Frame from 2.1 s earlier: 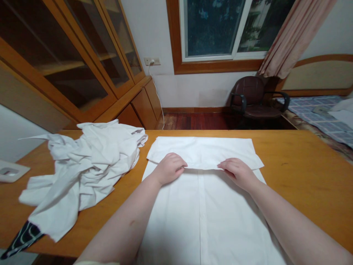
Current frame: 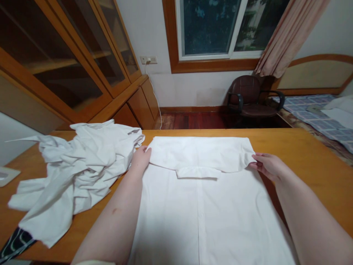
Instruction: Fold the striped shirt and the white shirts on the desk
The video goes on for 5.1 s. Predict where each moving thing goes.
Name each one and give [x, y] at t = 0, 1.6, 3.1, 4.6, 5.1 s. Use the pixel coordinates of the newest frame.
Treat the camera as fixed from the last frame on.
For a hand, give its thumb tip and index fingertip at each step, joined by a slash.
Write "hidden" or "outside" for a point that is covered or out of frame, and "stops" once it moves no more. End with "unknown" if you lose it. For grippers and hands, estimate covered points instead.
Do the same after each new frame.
right hand: [249, 157]/[253, 155] [239, 154]/[244, 146] stops

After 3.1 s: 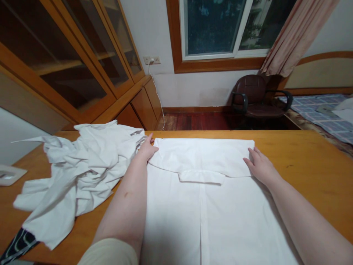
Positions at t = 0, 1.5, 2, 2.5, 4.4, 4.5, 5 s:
left hand: [158, 149]/[153, 134] [153, 140]/[154, 138] [155, 142]/[155, 137] [154, 147]/[157, 138] [148, 158]/[147, 162] [149, 160]/[146, 162] [147, 155]/[148, 158]
right hand: [245, 157]/[249, 149] [244, 157]/[249, 149] [244, 157]/[248, 149] [244, 157]/[248, 149] [260, 154]/[259, 161] [258, 156]/[259, 162] [261, 155]/[261, 162]

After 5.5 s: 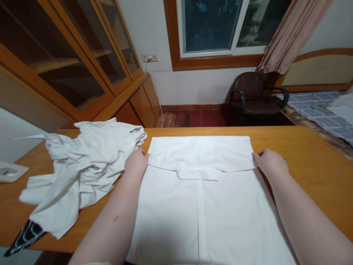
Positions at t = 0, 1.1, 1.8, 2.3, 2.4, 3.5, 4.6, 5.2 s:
white collared shirt: [202, 197] [203, 198] [203, 190] [201, 191] [200, 192] [208, 184] [208, 167] [207, 161]
left hand: [148, 153]/[144, 154] [170, 146]/[164, 138] [171, 140]/[166, 133] [162, 138]/[164, 132] [162, 140]/[163, 134] [134, 197]/[140, 198] [145, 183]/[153, 182] [151, 179]/[155, 177]

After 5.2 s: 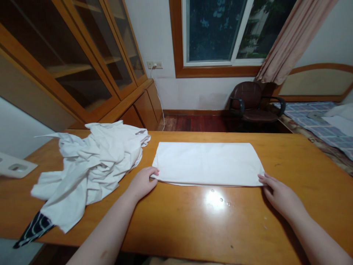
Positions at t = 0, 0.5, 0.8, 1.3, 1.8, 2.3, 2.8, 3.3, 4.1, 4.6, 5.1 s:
left hand: [154, 178]/[158, 177] [195, 153]/[193, 144] [196, 156]/[192, 146] [172, 151]/[167, 144] [181, 154]/[178, 146] [173, 168]/[172, 157] [157, 167]/[152, 163] [156, 169]/[154, 169] [153, 167]/[153, 167] [155, 171]/[153, 171] [158, 168]/[158, 158]
right hand: [264, 185]/[258, 179] [202, 156]/[201, 147] [199, 155]/[200, 146] [235, 150]/[238, 144] [224, 152]/[225, 146] [221, 169]/[223, 158] [266, 169]/[268, 171] [262, 176]/[265, 179] [262, 169]/[263, 170] [263, 168]/[265, 168] [267, 168]/[268, 170]

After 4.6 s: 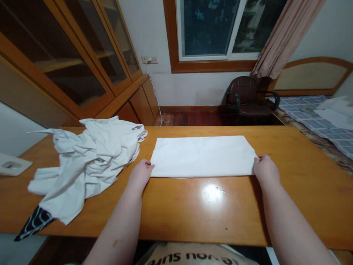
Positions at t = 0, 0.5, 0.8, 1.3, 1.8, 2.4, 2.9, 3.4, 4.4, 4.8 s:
white collared shirt: [203, 157] [205, 157] [204, 156] [205, 156] [204, 156] [200, 159] [199, 161] [199, 163] [216, 153] [217, 153]
left hand: [153, 165]/[150, 165] [156, 161]/[155, 152] [171, 162]/[171, 153] [174, 165]/[172, 153] [162, 159]/[156, 151] [178, 198]/[187, 182] [179, 213]/[180, 188] [154, 181]/[157, 179] [203, 154]/[206, 156] [191, 152]/[190, 143]
right hand: [256, 158]/[258, 158] [260, 157]/[261, 160] [260, 152]/[260, 148] [224, 158]/[229, 148] [239, 151]/[248, 147] [234, 141]/[243, 133] [186, 173]/[186, 158] [189, 173]/[187, 162] [217, 145]/[200, 151] [212, 161]/[219, 162]

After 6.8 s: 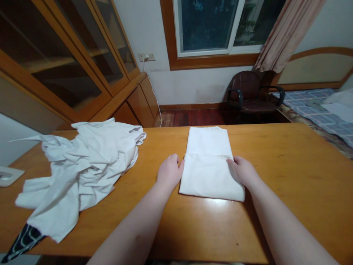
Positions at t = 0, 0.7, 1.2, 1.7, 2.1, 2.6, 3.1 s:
left hand: [184, 161]/[180, 164] [198, 177]/[201, 162] [200, 179]/[204, 165] [209, 185]/[211, 168] [210, 182]/[208, 161] [209, 183]/[207, 163] [207, 175]/[198, 157]
right hand: [228, 159]/[228, 163] [232, 157]/[231, 164] [223, 156]/[225, 163] [223, 160]/[226, 160] [226, 158]/[228, 160] [205, 176]/[202, 159] [214, 165]/[215, 154]

